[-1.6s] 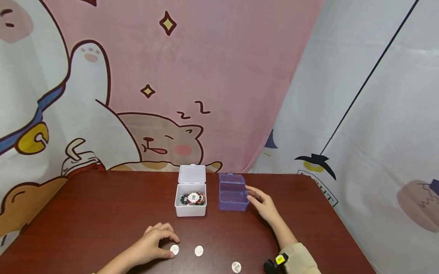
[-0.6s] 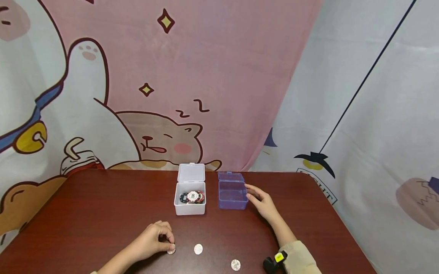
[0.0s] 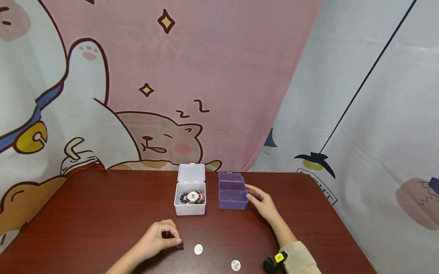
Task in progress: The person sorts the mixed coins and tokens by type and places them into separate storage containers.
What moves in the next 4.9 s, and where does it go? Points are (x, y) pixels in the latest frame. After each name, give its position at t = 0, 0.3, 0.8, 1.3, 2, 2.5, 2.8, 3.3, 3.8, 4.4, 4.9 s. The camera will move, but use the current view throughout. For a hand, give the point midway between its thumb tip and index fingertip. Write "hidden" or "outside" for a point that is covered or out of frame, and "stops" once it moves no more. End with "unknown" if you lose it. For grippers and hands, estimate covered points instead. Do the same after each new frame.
silver coin: (180, 245) (187, 241) (202, 239) (220, 233) (233, 210) (237, 196) (239, 192) (239, 188) (236, 188) (233, 193) (231, 195)
left hand: (184, 243) (190, 240) (206, 237) (222, 230) (235, 209) (238, 195) (240, 190) (240, 187) stops

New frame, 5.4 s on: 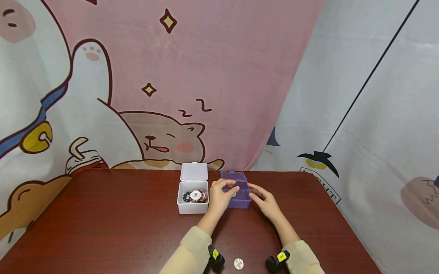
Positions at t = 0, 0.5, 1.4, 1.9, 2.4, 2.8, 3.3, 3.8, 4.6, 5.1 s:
left hand: (242, 185) (245, 189) (238, 217) (228, 231) (216, 237) (209, 246) (208, 250) stops

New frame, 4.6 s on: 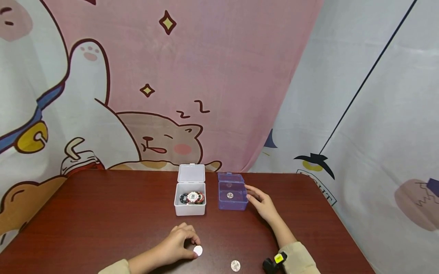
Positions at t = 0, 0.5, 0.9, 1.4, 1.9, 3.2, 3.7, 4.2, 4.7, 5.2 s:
silver coin: (198, 250) (198, 250) (201, 252) (212, 248) (226, 236) (243, 200) (242, 192) (242, 188) (241, 188) (238, 191)
left hand: (204, 253) (203, 252) (206, 251) (216, 247) (228, 235) (245, 200) (245, 190) (245, 186) (244, 188) (242, 189)

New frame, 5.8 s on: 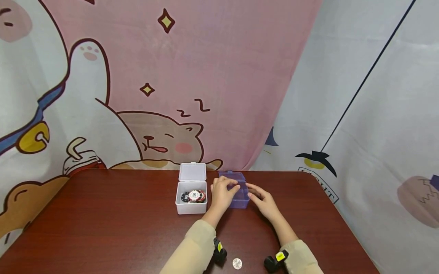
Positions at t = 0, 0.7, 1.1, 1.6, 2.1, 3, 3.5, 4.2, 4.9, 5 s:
silver coin: (237, 263) (237, 263) (237, 263) (237, 263) (237, 263) (237, 263) (236, 265) (238, 263) (243, 240) (243, 236)
left hand: (243, 185) (246, 194) (250, 206) (251, 230) (250, 251) (243, 267) (243, 269) (244, 261) (246, 238) (246, 234)

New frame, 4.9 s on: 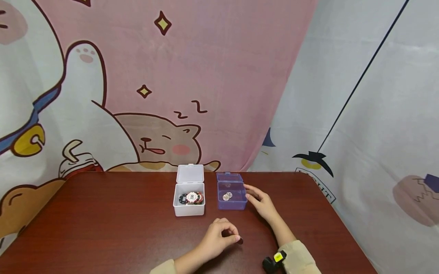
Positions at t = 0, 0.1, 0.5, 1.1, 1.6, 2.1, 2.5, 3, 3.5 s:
silver coin: (241, 241) (241, 238) (240, 224) (242, 207) (240, 195) (239, 190) (240, 188) (238, 189) (237, 191)
left hand: (244, 239) (244, 235) (243, 222) (243, 205) (242, 192) (242, 188) stops

